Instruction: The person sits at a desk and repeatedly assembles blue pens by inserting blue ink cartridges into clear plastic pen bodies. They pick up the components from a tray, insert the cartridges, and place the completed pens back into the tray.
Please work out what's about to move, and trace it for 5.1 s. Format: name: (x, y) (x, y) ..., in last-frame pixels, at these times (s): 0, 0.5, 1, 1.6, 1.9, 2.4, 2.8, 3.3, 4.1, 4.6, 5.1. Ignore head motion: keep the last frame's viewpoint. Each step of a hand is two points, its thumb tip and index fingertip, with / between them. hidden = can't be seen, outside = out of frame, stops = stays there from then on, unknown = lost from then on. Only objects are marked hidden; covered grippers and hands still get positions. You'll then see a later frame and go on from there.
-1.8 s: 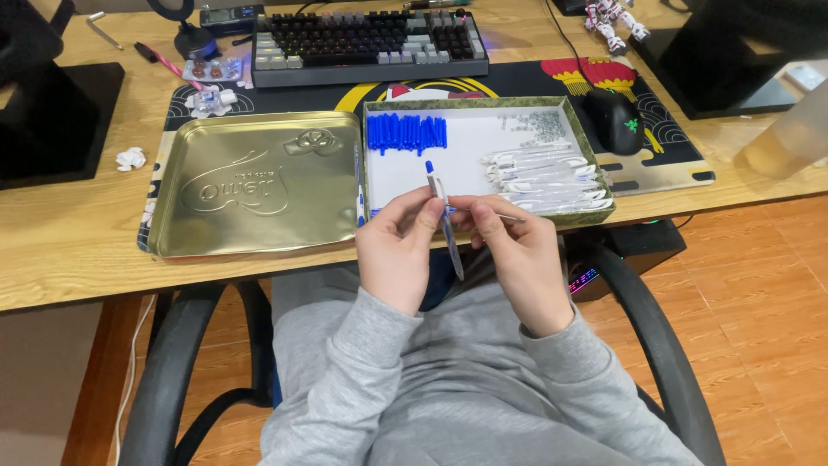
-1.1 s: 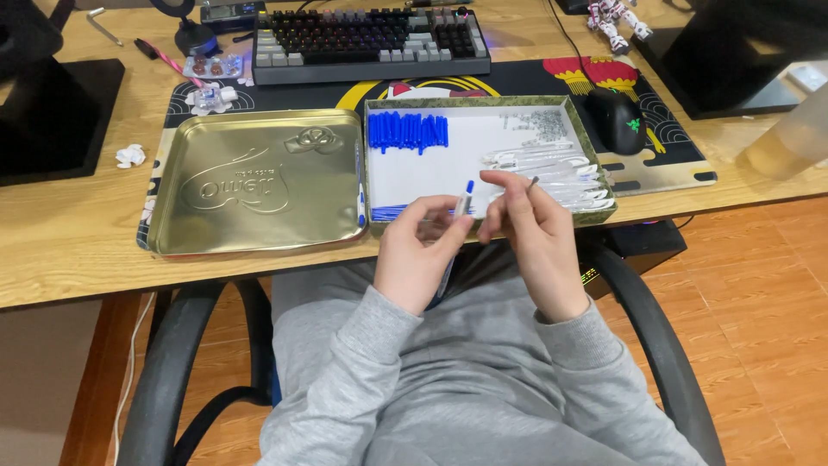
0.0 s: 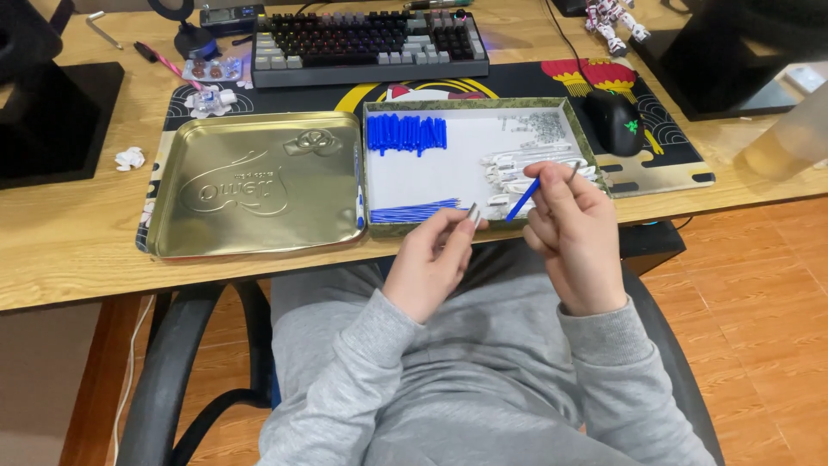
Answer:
clear pen barrel with white clip: (467, 223) (449, 233) (447, 234) (389, 208) (396, 208) (398, 209) (409, 192) (406, 197) (451, 98) (519, 88) (514, 98)
thin metal rod tool: (573, 172) (514, 199) (507, 202) (499, 124) (481, 123) (455, 120) (434, 118) (451, 114) (485, 105) hidden hidden
blue pen plunger tube: (523, 201) (479, 228) (471, 229) (462, 128) (428, 128) (423, 129) (429, 130) (440, 131) stops
thin blue ink cartridge: hidden hidden hidden hidden hidden hidden hidden (406, 199) (448, 172) (452, 158) (453, 153)
left hand: (468, 226)/(480, 224) (472, 238)/(468, 235) (463, 240)/(458, 240) (410, 194)/(414, 193) (417, 196)/(422, 191) (419, 197)/(421, 190) (411, 192)/(413, 193) (372, 178)/(362, 162) (449, 212)/(457, 214) (442, 210)/(449, 210) (431, 200)/(435, 193)
right hand: (547, 169)/(522, 172) (492, 197)/(474, 205) (486, 201)/(469, 212) (472, 129)/(464, 129) (415, 130)/(410, 126) (410, 139)/(406, 128) (413, 131)/(409, 135) (426, 192)/(420, 218) (448, 115)/(445, 119) (510, 75)/(488, 75) (472, 99)/(463, 109)

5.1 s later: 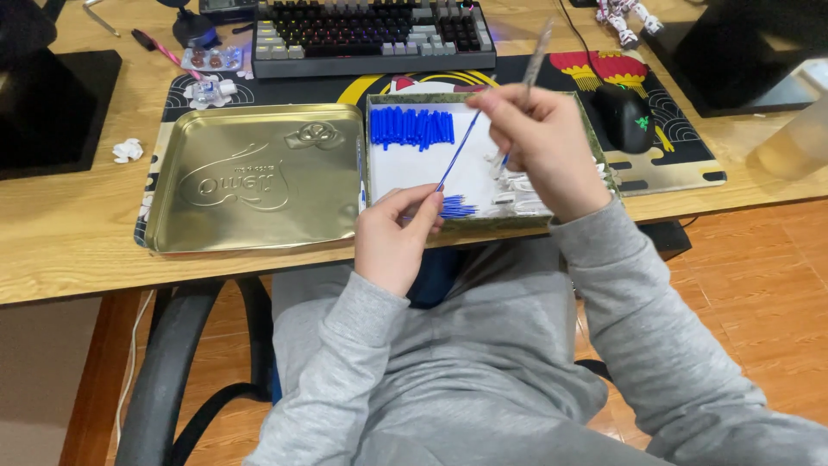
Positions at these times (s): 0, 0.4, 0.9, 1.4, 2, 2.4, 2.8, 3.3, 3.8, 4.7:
clear pen barrel with white clip: (525, 93) (564, 75) (559, 91) (566, 79) (556, 110) (556, 154) (551, 155) hidden hidden hidden
thin metal rod tool: hidden hidden hidden hidden (584, 107) (586, 134) (583, 133) stops
thin blue ink cartridge: (459, 150) (432, 204) (454, 207) hidden hidden hidden hidden hidden hidden hidden
left hand: (436, 198)/(440, 191) (411, 203)/(409, 211) (460, 231)/(452, 215) (454, 231)/(449, 214) (452, 231)/(450, 208) (454, 230)/(451, 209) (351, 171)/(342, 151) (296, 190)/(269, 170) (276, 187)/(256, 173) (361, 184)/(363, 167)
right hand: (481, 95)/(471, 105) (552, 100)/(559, 115) (562, 112)/(575, 124) (559, 98)/(582, 113) (565, 125)/(573, 118) (571, 158)/(567, 161) (571, 159)/(565, 158) (565, 160)/(561, 158) (559, 158)/(553, 159) (563, 151)/(558, 156)

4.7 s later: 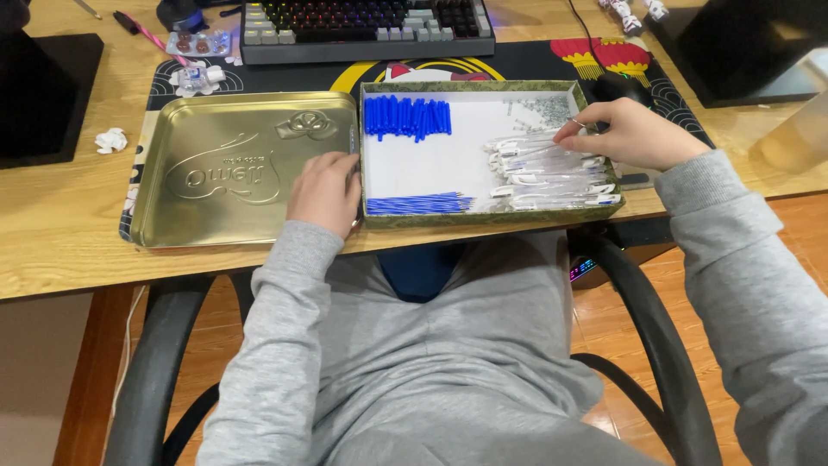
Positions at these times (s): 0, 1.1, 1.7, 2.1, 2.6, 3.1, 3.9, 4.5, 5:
clear pen barrel with white clip: (353, 171) (333, 162) (406, 135) (381, 208) (435, 196) (441, 183) (443, 195) (463, 196) (466, 238)
thin metal rod tool: (578, 124) (617, 77) (609, 101) (559, 153) (506, 164) (497, 184) (519, 141) (555, 128) (513, 78)
blue pen plunger tube: hidden hidden (332, 136) hidden hidden hidden hidden (486, 153) (471, 119)
thin blue ink cartridge: hidden hidden (415, 134) (382, 210) hidden hidden hidden hidden (467, 229)
left hand: (354, 177)/(357, 159) (325, 186)/(319, 181) (373, 134)/(342, 77) (362, 132)/(392, 136) (429, 160)/(435, 150) (419, 159)/(425, 144) (449, 181)/(440, 156) (472, 205)/(465, 188) (472, 212)/(477, 211)
right hand: (563, 144)/(558, 149) (596, 77)/(576, 98) (605, 73)/(551, 105) (552, 133)/(525, 182) (503, 164)/(471, 150) (466, 179)/(438, 161) (526, 118)/(478, 150) (495, 125)/(479, 136) (475, 75)/(461, 90)

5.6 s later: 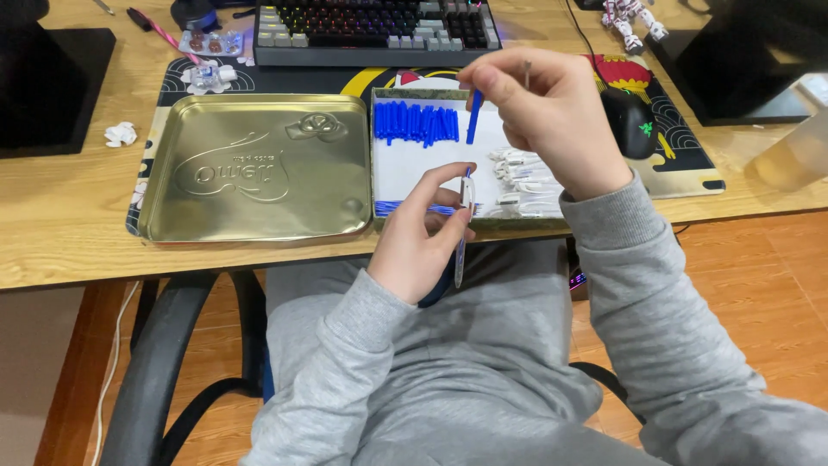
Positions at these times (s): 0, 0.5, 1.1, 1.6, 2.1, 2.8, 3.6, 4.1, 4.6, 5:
clear pen barrel with white clip: (463, 230) (460, 233) (447, 222) (416, 203) (413, 190) (390, 160) (466, 64) (573, 79) (547, 96) (570, 95)
thin metal rod tool: (527, 78) (436, 108) (428, 110) (434, 107) (445, 101) (483, 73) (531, 38) hidden hidden hidden
blue pen plunger tube: (474, 116) (442, 124) (434, 127) hidden hidden hidden (459, 125) (459, 125) (459, 125) hidden
thin blue ink cartridge: (463, 223) (462, 220) (449, 207) (416, 203) (405, 140) (449, 101) (498, 32) (582, 71) (562, 97) (583, 87)
left hand: (465, 210)/(471, 170) (462, 211)/(470, 170) (446, 204)/(455, 155) (406, 174)/(387, 113) (408, 178)/(387, 107) (338, 148)/(335, 136) (407, 172)/(412, 164) (428, 204)/(429, 204) (425, 204)/(424, 205) (455, 147)/(459, 150)
right hand: (477, 71)/(463, 83) (422, 112)/(417, 108) (410, 116)/(409, 106) (399, 152)/(393, 146) (401, 116)/(398, 123) (449, 110)/(434, 110) (474, 35)/(464, 47) (565, 80)/(574, 87) (547, 110)/(562, 106) (565, 103)/(608, 111)

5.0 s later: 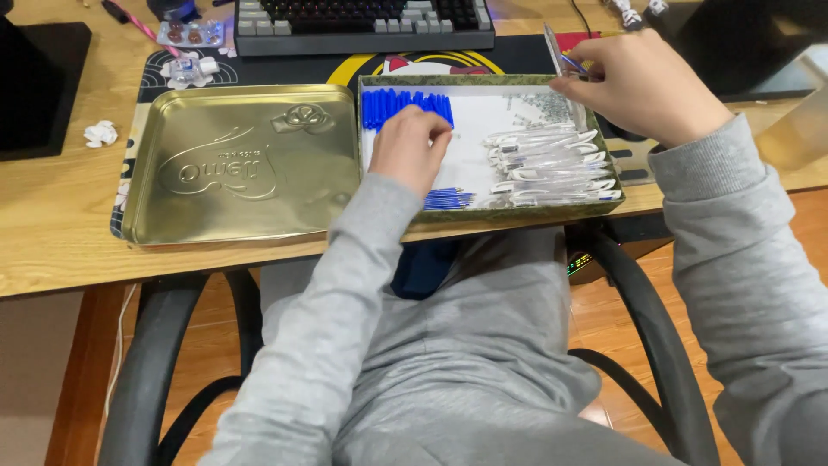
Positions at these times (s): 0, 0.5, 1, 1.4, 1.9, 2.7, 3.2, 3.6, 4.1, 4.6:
clear pen barrel with white clip: (561, 75) (594, 85) (593, 60) (553, 128) (549, 168) hidden hidden hidden hidden hidden
thin blue ink cartridge: (574, 66) (607, 75) (622, 30) (716, 54) (644, 12) (556, 60) (441, 140) (430, 146) (429, 157) (424, 178)
left hand: (444, 134)/(448, 137) (511, 111)/(516, 116) (582, 62)/(587, 77) (535, 150)/(530, 133) (547, 171)/(549, 165) (538, 179)/(534, 167) (427, 219)/(422, 199) (428, 221)/(423, 189) stops
right hand: (556, 84)/(601, 91) (583, 92)/(618, 103) (584, 45)/(601, 67) (706, 14)/(675, 8) (648, 30)/(626, 28) (561, 88)/(568, 92) (466, 145)/(457, 145) (454, 151)/(448, 151) (452, 160)/(449, 161) (441, 179)/(438, 174)

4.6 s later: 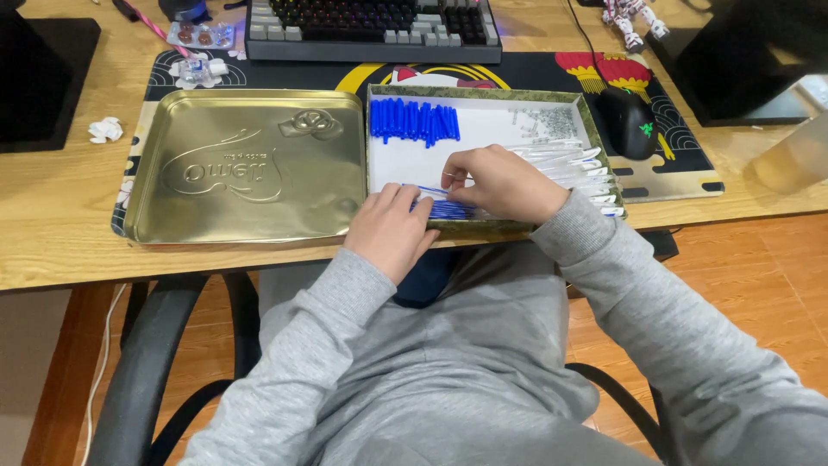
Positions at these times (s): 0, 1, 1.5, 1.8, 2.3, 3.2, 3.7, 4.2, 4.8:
thin metal rod tool: hidden (489, 154) (520, 150) (521, 153) (522, 134) (620, 161) hidden hidden hidden
thin blue ink cartridge: (433, 190) (431, 207) hidden hidden hidden hidden hidden hidden hidden
left hand: (431, 233)/(428, 200) (369, 135)/(350, 113) (304, 150)/(275, 129) (359, 169)/(355, 146) (402, 151)/(394, 143) (442, 238)/(428, 211) (425, 231)/(422, 216) stops
right hand: (450, 192)/(446, 186) (477, 159)/(467, 164) (510, 156)/(499, 166) (510, 158)/(498, 167) (518, 139)/(503, 145) (622, 162)/(630, 169) (626, 130)/(618, 134) (524, 174)/(524, 163) (528, 165)/(524, 161)

